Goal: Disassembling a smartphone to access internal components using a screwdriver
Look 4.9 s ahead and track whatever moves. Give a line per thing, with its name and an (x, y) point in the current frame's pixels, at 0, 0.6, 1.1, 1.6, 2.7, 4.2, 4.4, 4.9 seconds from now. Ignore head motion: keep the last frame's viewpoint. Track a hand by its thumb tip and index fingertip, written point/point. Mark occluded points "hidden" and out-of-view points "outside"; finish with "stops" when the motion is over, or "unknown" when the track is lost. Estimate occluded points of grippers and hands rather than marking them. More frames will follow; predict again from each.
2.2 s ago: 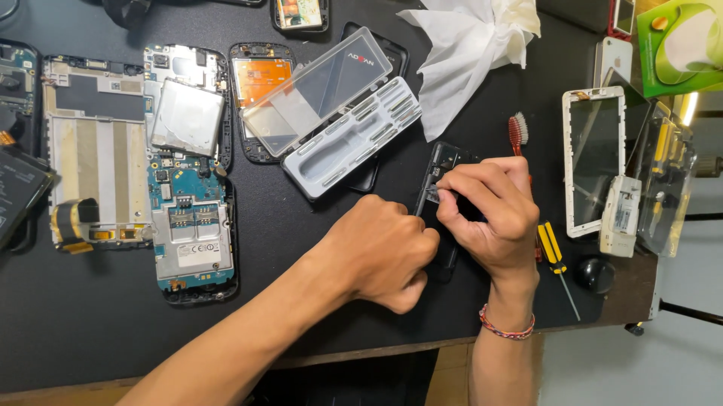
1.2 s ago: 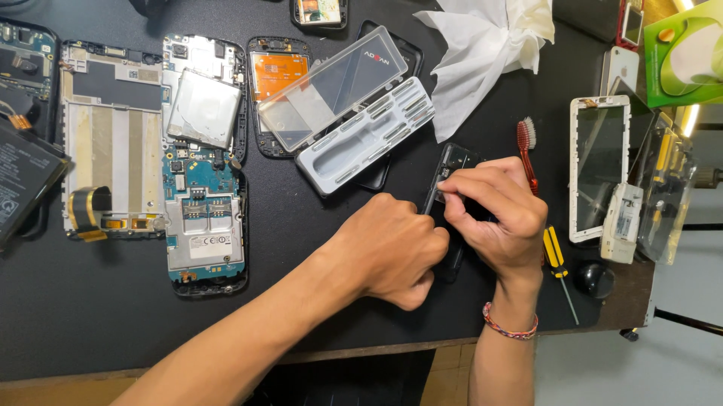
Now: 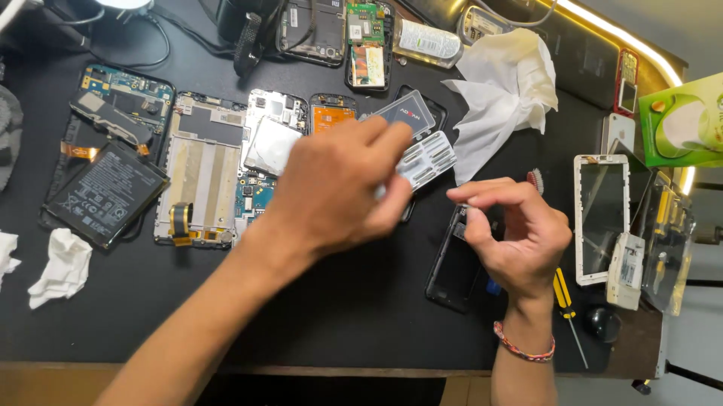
clear plastic screwdriver bit case: (409, 144) (383, 146) (388, 146) (385, 145) (390, 151) (398, 152) stops
left hand: (394, 174)/(387, 164) (392, 209)/(369, 154) (381, 217)/(371, 156) (383, 228)/(380, 135) (377, 218)/(394, 132) (382, 218)/(399, 149) stops
right hand: (469, 206)/(475, 206) (430, 158)/(414, 165) (436, 160)/(435, 156) (434, 164)/(446, 151) (419, 165)/(430, 151) (419, 166)/(419, 151) (412, 174)/(419, 154) (416, 162)/(416, 157)

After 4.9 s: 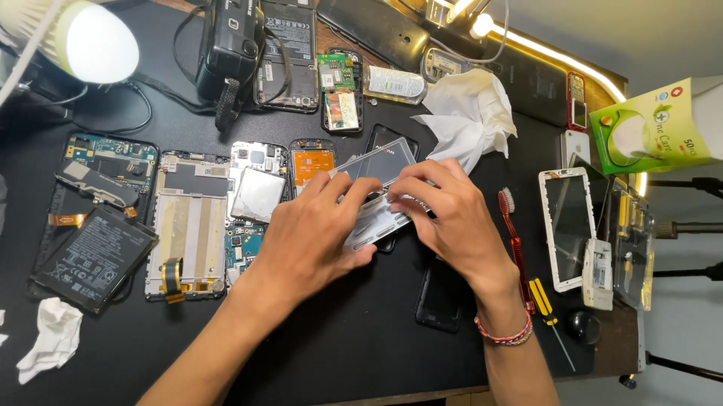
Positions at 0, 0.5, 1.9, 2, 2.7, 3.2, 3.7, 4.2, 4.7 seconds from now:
right hand: (393, 199)/(392, 195) (388, 204)/(405, 199) (440, 194)/(429, 175) (439, 196)/(430, 174) (441, 200)/(433, 179) (441, 201)/(430, 181) (420, 210)/(415, 198) (416, 201)/(410, 189) (392, 203)/(400, 194)

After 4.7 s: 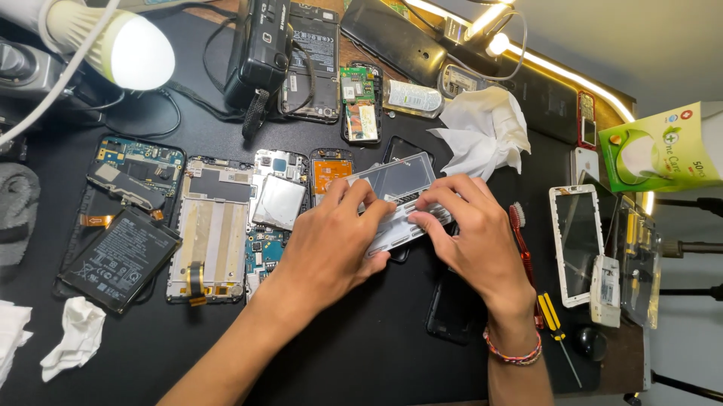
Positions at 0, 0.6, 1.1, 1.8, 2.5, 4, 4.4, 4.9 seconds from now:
clear plastic screwdriver bit case: (392, 203) (393, 207) (397, 211) (397, 209) (410, 205) (401, 216) stops
left hand: (382, 260)/(386, 212) (379, 259)/(381, 217) (382, 259)/(391, 222) (381, 258)/(394, 224) (417, 205)/(401, 192) (422, 201)/(410, 183) (429, 210)/(404, 199) (410, 211)/(393, 204)
right hand: (413, 215)/(421, 206) (413, 211)/(417, 209) (409, 215)/(417, 213) (413, 215)/(421, 216) (426, 215)/(439, 210) (433, 216)/(455, 213) (422, 223)/(431, 212) (428, 219)/(430, 214)

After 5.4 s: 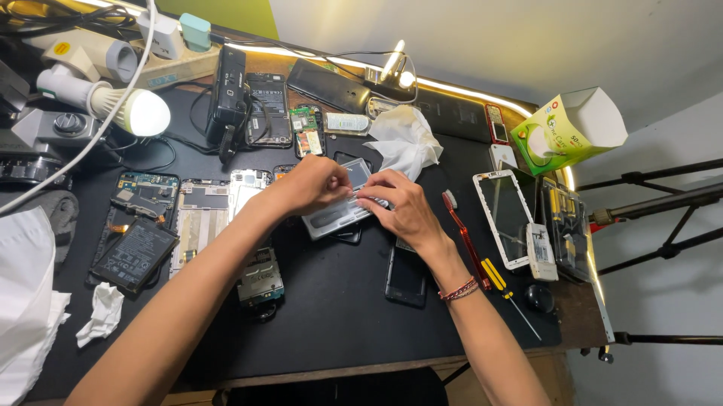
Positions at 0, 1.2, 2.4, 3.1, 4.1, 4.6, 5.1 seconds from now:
clear plastic screwdriver bit case: (339, 201) (350, 206) (359, 204) (346, 192) (341, 193) (352, 191) (355, 193)
yellow-handled screwdriver: (506, 293) (506, 293) (511, 286) (403, 193) (392, 229) (437, 187) (449, 211)
left hand: (346, 193)/(341, 193) (353, 194)/(356, 187) (500, 297)/(510, 280) (346, 224)/(337, 197) (348, 205)/(335, 198) (354, 194)/(344, 195) (343, 187)/(348, 187)
right hand: (359, 198)/(357, 196) (370, 198)/(369, 187) (539, 307)/(537, 314) (383, 191)/(379, 191) (366, 221)/(360, 211) (429, 200)/(425, 215) (460, 221)/(459, 232)

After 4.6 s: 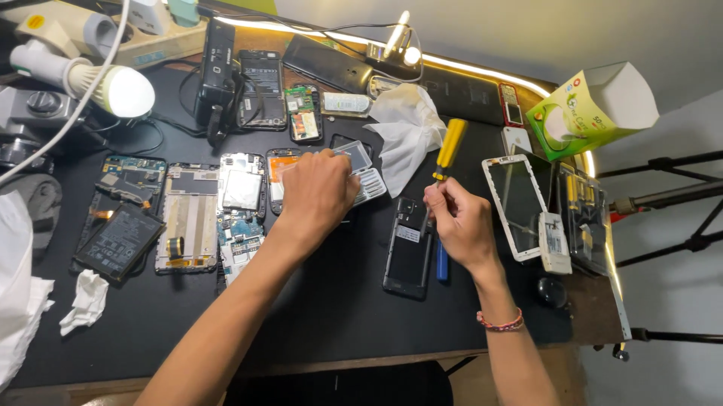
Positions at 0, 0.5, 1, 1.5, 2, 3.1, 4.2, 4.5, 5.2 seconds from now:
clear plastic screwdriver bit case: (348, 177) (352, 179) (352, 177) (351, 178) (351, 172) (341, 179) (333, 178) (327, 181) (367, 185)
yellow-handled screwdriver: (441, 173) (456, 198) (408, 172) (391, 169) (404, 208) (484, 228) stops
small metal screwdriver bit: hidden hidden hidden hidden hidden (407, 207) (338, 228) hidden hidden
left hand: (351, 180)/(341, 181) (340, 173)/(346, 172) (340, 175)/(347, 180) (339, 176)/(346, 183) (345, 173)/(341, 173) (394, 211)/(399, 193) (308, 223)/(317, 184) (311, 223)/(318, 183) (355, 231)/(361, 192)
right hand: (430, 187)/(426, 203) (465, 209)/(464, 221) (387, 172)/(380, 174) (370, 168)/(370, 173) (375, 188)/(375, 186) (412, 210)/(408, 204) (347, 219)/(351, 225) (332, 194)/(332, 196) (426, 185)/(420, 178)

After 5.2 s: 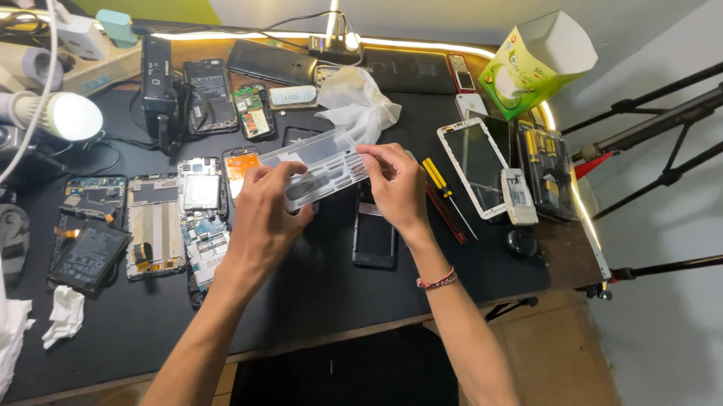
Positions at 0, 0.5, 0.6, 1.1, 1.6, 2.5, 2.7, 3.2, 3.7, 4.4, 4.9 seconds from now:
clear plastic screwdriver bit case: (316, 167) (526, 220) (563, 237) (574, 251) stops
small metal screwdriver bit: hidden hidden hidden hidden hidden (391, 215) (399, 212) (390, 186) (365, 176) (370, 179) (371, 180)
left hand: (306, 210)/(303, 171) (512, 250)/(533, 224) (549, 264)/(574, 240) (568, 276)/(571, 262) (513, 237)/(518, 226) (388, 214)/(388, 212) (393, 213)/(392, 198) (368, 192)/(364, 166) (367, 181)/(359, 163) (372, 181)/(364, 169) (371, 181)/(363, 168)
right hand: (365, 155)/(358, 149) (588, 232)/(593, 223) (625, 254)/(633, 245) (634, 270)/(638, 257) (538, 221)/(538, 215) (391, 219)/(392, 216) (405, 215)/(409, 204) (394, 191)/(382, 178) (375, 175)/(366, 177) (379, 180)/(373, 181) (380, 179)/(375, 178)

